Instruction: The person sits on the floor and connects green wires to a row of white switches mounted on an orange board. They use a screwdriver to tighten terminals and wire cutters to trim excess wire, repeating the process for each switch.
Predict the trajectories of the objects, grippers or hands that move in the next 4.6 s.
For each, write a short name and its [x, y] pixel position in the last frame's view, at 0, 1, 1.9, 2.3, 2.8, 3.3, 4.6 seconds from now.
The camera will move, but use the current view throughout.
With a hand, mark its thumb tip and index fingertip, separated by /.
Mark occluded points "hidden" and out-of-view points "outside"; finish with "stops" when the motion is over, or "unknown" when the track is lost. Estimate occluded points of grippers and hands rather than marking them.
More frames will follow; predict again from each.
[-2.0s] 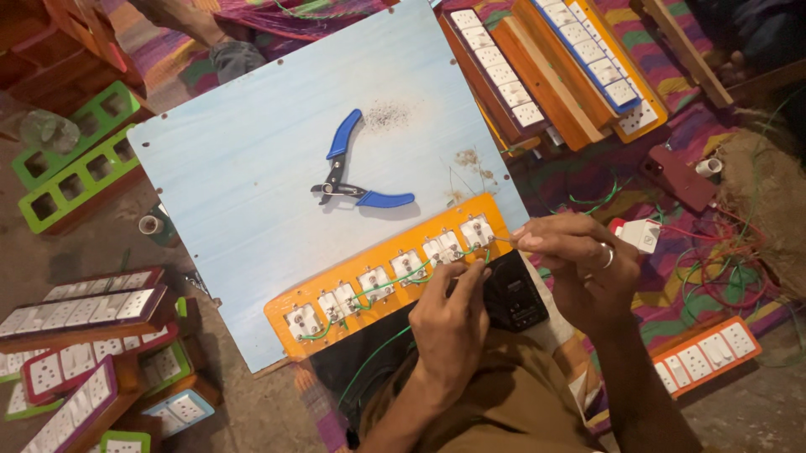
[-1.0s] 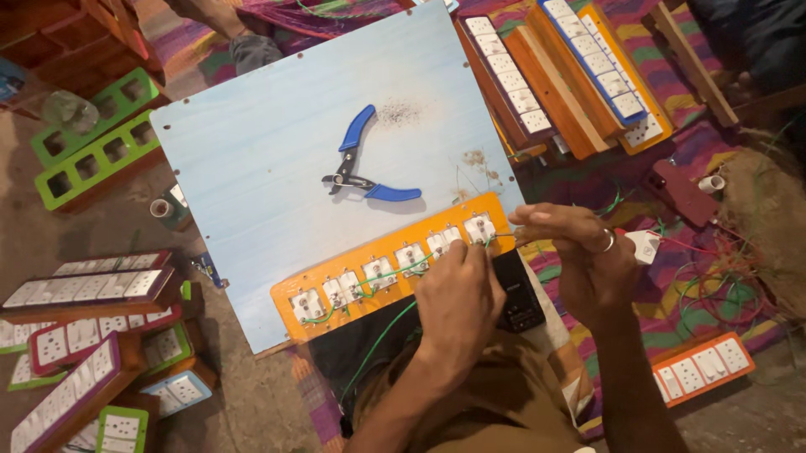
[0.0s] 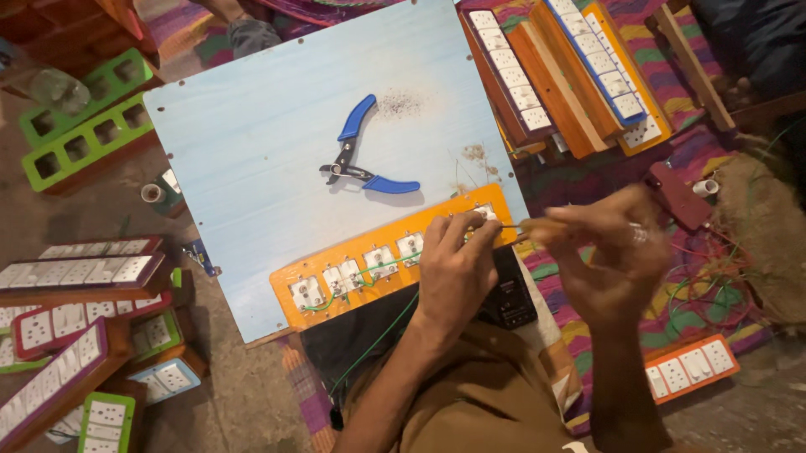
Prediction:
blue-handled wire cutters: [354, 162] [354, 162] [354, 162] [354, 162] [444, 92] [449, 298] [511, 291]
amber-handled screwdriver: [529, 228] [512, 235] [537, 244] [475, 240] [328, 231] stops
long green wire: [403, 312] [399, 313] [408, 311] [402, 318] [411, 267] [417, 257] [432, 273]
left hand: [482, 247]/[497, 225] [475, 244]/[488, 220] [500, 242]/[496, 220] [495, 245]/[492, 226] [399, 288]/[388, 273] [411, 268]/[399, 260] [444, 268]/[424, 279]
right hand: [538, 226]/[558, 205] [525, 232]/[533, 210] [517, 259]/[556, 231] [387, 188]/[366, 159] [433, 114]/[438, 84] [445, 315]/[431, 306] [484, 295]/[501, 271]

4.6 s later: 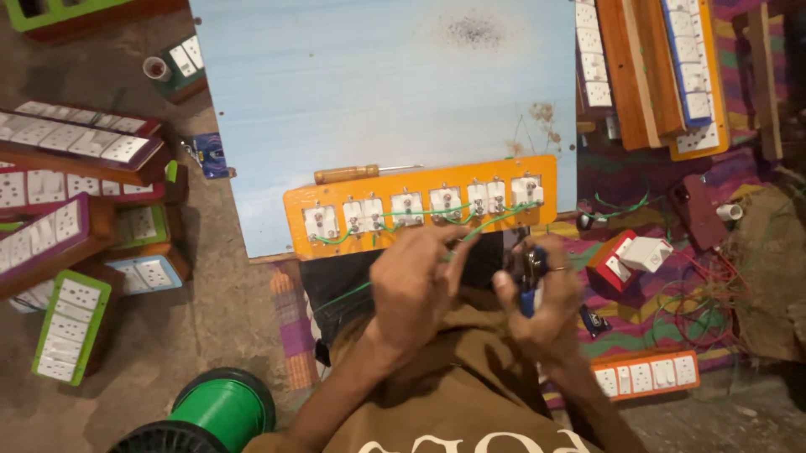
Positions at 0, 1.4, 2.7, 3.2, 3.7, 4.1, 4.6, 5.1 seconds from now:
blue-handled wire cutters: [530, 277] [463, 118] stops
amber-handled screwdriver: [363, 171] [363, 171] [645, 181] [478, 200] [472, 205] [541, 218] [598, 228] [506, 236]
long green wire: [461, 242] [428, 226] [430, 228] [426, 229] [425, 230] [424, 230] [325, 262] [443, 221]
left hand: [474, 239]/[452, 247] [469, 214]/[440, 216] [462, 223]/[445, 213] [457, 224]/[443, 215] [448, 225]/[439, 214] [466, 215]/[429, 216] [410, 236]/[407, 236] [429, 235]/[421, 216]
right hand: [499, 274]/[522, 254] [414, 146]/[393, 132] [686, 179]/[723, 151] [561, 227]/[544, 188] [493, 223]/[482, 227] [551, 244]/[588, 222] [573, 210]/[591, 206] [477, 220]/[481, 209]

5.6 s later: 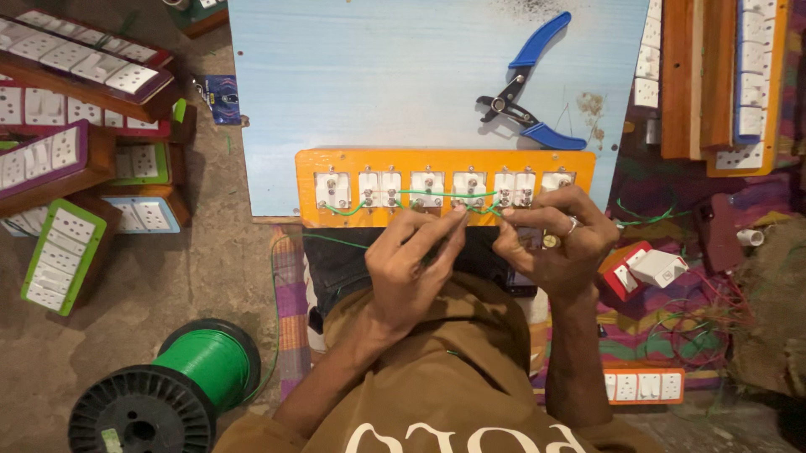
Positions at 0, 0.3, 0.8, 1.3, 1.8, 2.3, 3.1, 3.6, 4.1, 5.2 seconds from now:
blue-handled wire cutters: [518, 96] [518, 96] [518, 96] [518, 96] [518, 96] [518, 96] [518, 96] [518, 96] [518, 96] [470, 226]
amber-handled screwdriver: [549, 238] [551, 237] [546, 233] [549, 232] [646, 219] [734, 208] [518, 230] [483, 228] hidden [440, 117]
long green wire: [476, 211] [476, 211] [480, 210] [490, 211] [387, 247] [386, 239] [365, 230] [369, 230] [369, 239] [439, 219]
left hand: [461, 224]/[458, 207] [461, 224]/[457, 207] [455, 232]/[467, 205] [467, 230]/[481, 202] [492, 220]/[482, 202] [499, 239]/[498, 207] [476, 229]/[495, 205] [470, 227]/[489, 202] [488, 223]/[485, 198] [423, 225]/[415, 217]
right hand: [503, 220]/[513, 209] [505, 215]/[516, 202] [507, 210]/[514, 197] [504, 210]/[510, 190] [573, 246]/[613, 228] [767, 221]/[788, 182] [576, 219]/[602, 209] [514, 241]/[529, 227] [618, 170]/[659, 163] [583, 261]/[569, 229]

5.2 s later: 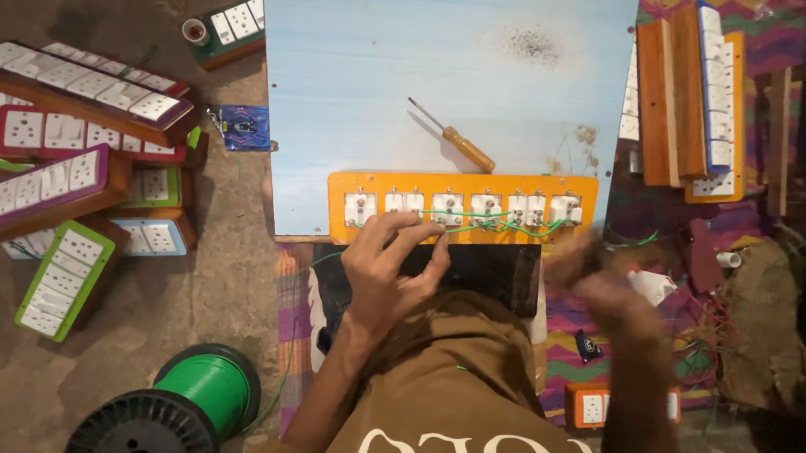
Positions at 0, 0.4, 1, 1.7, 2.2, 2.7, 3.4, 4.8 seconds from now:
blue-handled wire cutters: [477, 240] [464, 277] [485, 305] [542, 278] [544, 270] [544, 251] [481, 110] [481, 110]
amber-handled screwdriver: [456, 138] [456, 138] [456, 138] [456, 138] [456, 138] [456, 138] [447, 170] [516, 215]
long green wire: [455, 230] [452, 233] [461, 268] [474, 254] [503, 232] [397, 274] [448, 245] [443, 234]
left hand: [439, 237]/[434, 229] [445, 237]/[435, 233] [463, 300]/[441, 286] [494, 243]/[477, 236] [497, 226]/[508, 214] [544, 248]/[504, 214] [470, 232]/[446, 229] [463, 236]/[457, 214]
right hand: [581, 271]/[566, 242] [446, 281]/[447, 259] [475, 300]/[471, 282] [524, 273]/[548, 238] [530, 284]/[540, 225] [537, 278]/[538, 229] [466, 162]/[464, 153] [557, 248]/[582, 222]

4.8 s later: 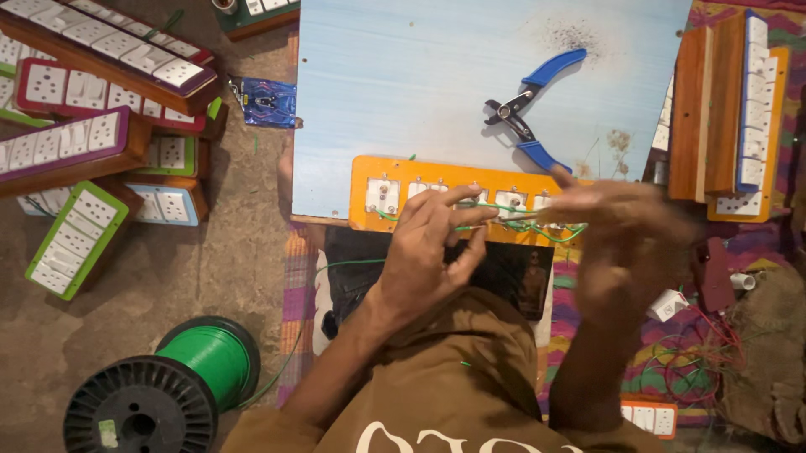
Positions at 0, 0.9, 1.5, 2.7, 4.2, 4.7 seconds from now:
amber-handled screwdriver: [554, 214] [541, 261] [526, 250] [525, 242] [524, 226] [531, 241]
long green wire: [463, 228] [458, 222] [458, 216] [456, 211] [372, 261] [369, 253]
left hand: [483, 232]/[481, 209] [447, 234]/[447, 219] [441, 238]/[452, 215] [447, 248]/[473, 204] [483, 227]/[477, 208] [466, 237]/[489, 212]
right hand: [585, 253]/[616, 229] [502, 221]/[508, 219] [490, 220]/[495, 210] [491, 214]/[498, 202] [552, 238]/[580, 220] [528, 252]/[542, 227]

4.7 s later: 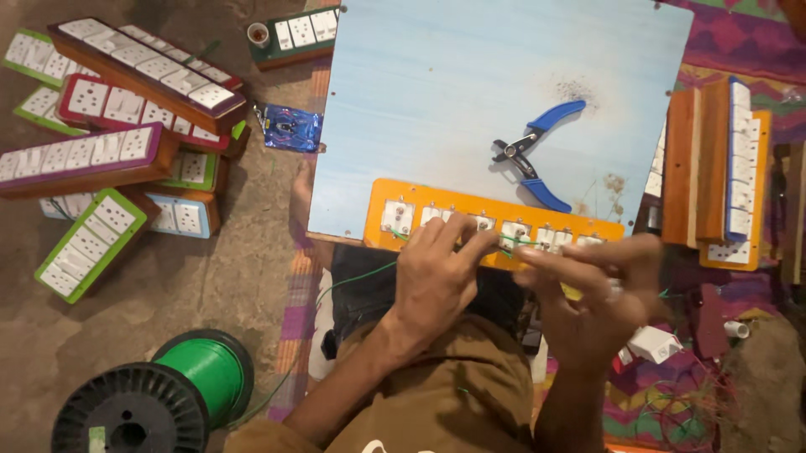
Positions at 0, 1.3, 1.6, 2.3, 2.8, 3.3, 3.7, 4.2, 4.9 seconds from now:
blue-handled wire cutters: [530, 150] [530, 150] [530, 150] [530, 150] [530, 150] [530, 150] [522, 147] [632, 119] [411, 293]
amber-handled screwdriver: [535, 262] [530, 239] [520, 238] [500, 234] [510, 249] [538, 260] [463, 185] stops
long green wire: [380, 269] [379, 260] [380, 261] [390, 269] [401, 269] [381, 273] [452, 265] [417, 240] [399, 236]
left hand: [472, 260]/[495, 237] [494, 251]/[488, 238] [480, 251]/[487, 236] [494, 257]/[491, 241] [535, 273]/[515, 239] [522, 259]/[536, 233] [423, 293]/[437, 269] [396, 239]/[399, 220] [394, 248]/[376, 227]
right hand: [531, 273]/[545, 250] [560, 247]/[554, 223] [552, 252]/[531, 241] [532, 268]/[514, 257] [548, 256]/[523, 249] [537, 262]/[572, 238] [515, 177]/[518, 138] [626, 136]/[636, 109] [399, 303]/[390, 271]

